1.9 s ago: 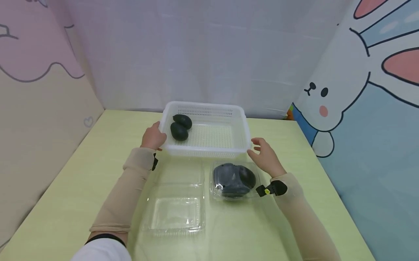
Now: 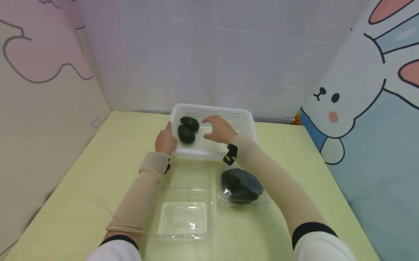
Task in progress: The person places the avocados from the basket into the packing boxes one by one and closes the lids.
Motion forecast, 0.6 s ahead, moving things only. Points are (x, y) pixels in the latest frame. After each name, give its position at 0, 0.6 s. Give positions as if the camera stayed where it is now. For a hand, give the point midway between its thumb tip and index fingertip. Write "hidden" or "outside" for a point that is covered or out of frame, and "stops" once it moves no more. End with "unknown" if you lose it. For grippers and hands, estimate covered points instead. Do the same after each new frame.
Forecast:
right hand: (202, 129) (187, 126)

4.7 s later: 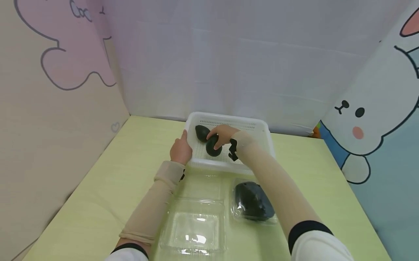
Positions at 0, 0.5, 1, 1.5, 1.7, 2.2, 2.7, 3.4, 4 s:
dark green avocado: (213, 146) (213, 143) (214, 141) (214, 142) (212, 143) (213, 143) (213, 147) (212, 153) (210, 159)
right hand: (209, 144) (210, 141) (210, 141) (211, 141) (209, 143) (209, 143) (210, 148) (209, 154) (208, 159)

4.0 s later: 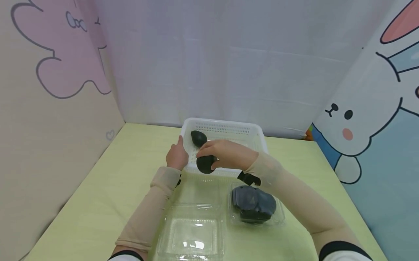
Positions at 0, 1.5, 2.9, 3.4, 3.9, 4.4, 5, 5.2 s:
dark green avocado: (206, 163) (205, 185) (206, 210) (207, 220) (209, 228) (209, 227) stops
right hand: (204, 163) (204, 186) (205, 211) (204, 221) (204, 230) (205, 228) (204, 224) (205, 222)

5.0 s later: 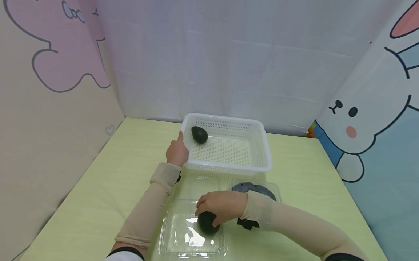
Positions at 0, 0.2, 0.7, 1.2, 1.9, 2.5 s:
dark green avocado: (208, 223) (208, 221) (197, 220) stops
right hand: (204, 221) (204, 218) (204, 208) (203, 172) (202, 153) (195, 141)

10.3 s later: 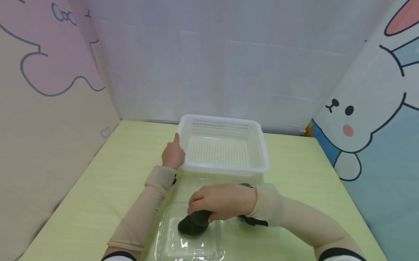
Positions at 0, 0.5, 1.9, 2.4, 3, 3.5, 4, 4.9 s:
dark green avocado: (200, 216) (202, 227) (197, 233) (197, 234) (197, 235) (197, 236) (199, 236) (201, 234)
right hand: (200, 219) (200, 230) (196, 236) (196, 237) (197, 236) (197, 235) (199, 235) (199, 230)

